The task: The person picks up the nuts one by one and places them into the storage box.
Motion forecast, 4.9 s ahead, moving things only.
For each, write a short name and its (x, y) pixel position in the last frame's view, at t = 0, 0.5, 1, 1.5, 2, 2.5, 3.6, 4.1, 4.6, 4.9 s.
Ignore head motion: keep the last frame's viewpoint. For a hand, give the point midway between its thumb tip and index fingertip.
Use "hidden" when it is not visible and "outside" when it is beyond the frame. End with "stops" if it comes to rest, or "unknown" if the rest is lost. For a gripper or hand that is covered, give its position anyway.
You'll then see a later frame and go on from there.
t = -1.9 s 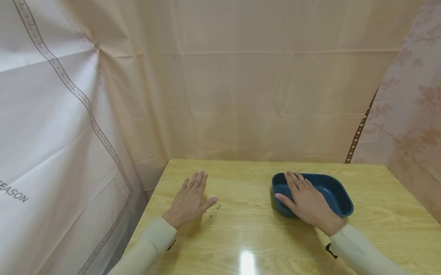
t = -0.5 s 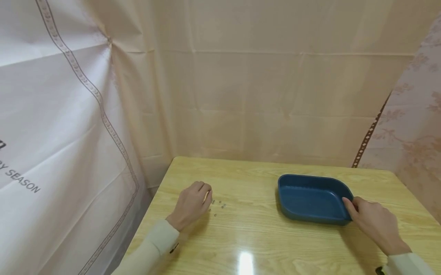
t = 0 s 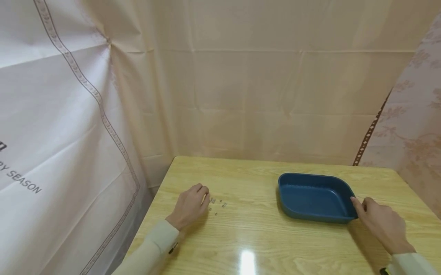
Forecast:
left hand: (209, 195) (210, 201) (210, 209) (212, 210) (214, 211) (214, 212) (220, 214) stops

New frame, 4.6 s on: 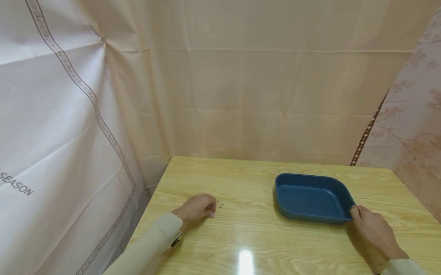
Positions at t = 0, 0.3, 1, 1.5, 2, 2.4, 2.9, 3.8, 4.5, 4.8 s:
small metal nut: hidden hidden hidden (216, 211) (218, 205) (223, 201) (228, 199) (242, 198) (251, 197) (257, 199)
left hand: (215, 214) (215, 215) (213, 216) (216, 211) (218, 204) (223, 201) (228, 200) (242, 199) (251, 199) (257, 201)

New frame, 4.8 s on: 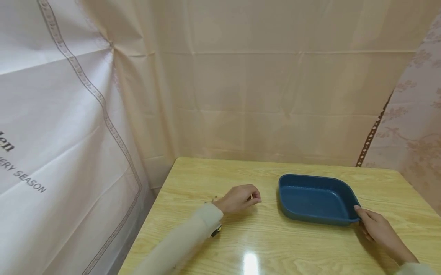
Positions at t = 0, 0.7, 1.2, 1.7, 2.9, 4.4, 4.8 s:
small metal nut: (260, 199) (270, 196) (285, 193) (297, 198) (308, 208) (313, 213) (313, 213)
left hand: (260, 201) (270, 197) (285, 194) (298, 200) (309, 210) (282, 202) (257, 200)

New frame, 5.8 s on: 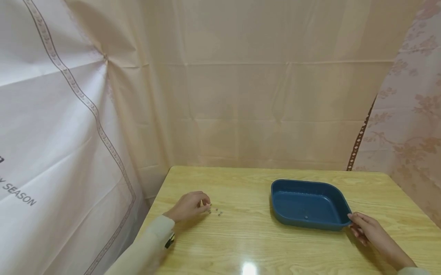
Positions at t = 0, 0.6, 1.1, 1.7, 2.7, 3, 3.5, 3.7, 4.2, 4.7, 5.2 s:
small metal nut: (201, 211) (201, 211) (201, 211) (200, 213) (202, 212) (203, 212) (205, 207) (207, 206) (213, 206) (220, 206) (232, 206)
left hand: (211, 206) (201, 212) (202, 212) (201, 214) (203, 211) (203, 211) (206, 208) (208, 207) (213, 207) (220, 207) (232, 206)

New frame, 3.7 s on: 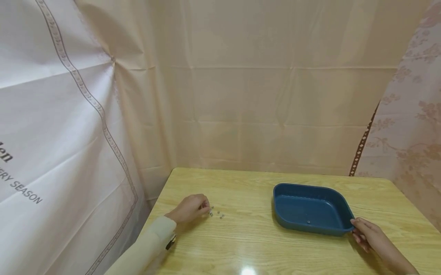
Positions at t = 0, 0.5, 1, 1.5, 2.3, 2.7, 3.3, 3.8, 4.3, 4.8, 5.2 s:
small metal nut: (209, 208) (215, 208) (222, 208) (234, 208) (260, 207) (272, 205) (280, 206) (291, 209) (299, 214) (302, 219) (303, 219)
left hand: (210, 209) (215, 209) (222, 209) (234, 209) (259, 208) (271, 207) (280, 207) (290, 211) (299, 216) (302, 220) (303, 221)

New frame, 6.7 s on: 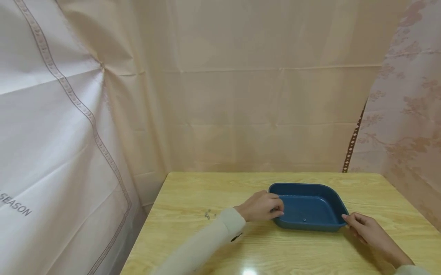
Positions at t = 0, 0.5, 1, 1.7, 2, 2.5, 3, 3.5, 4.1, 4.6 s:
left hand: (283, 214) (261, 212) (248, 213) (227, 213) (220, 213) (210, 214) (207, 215) stops

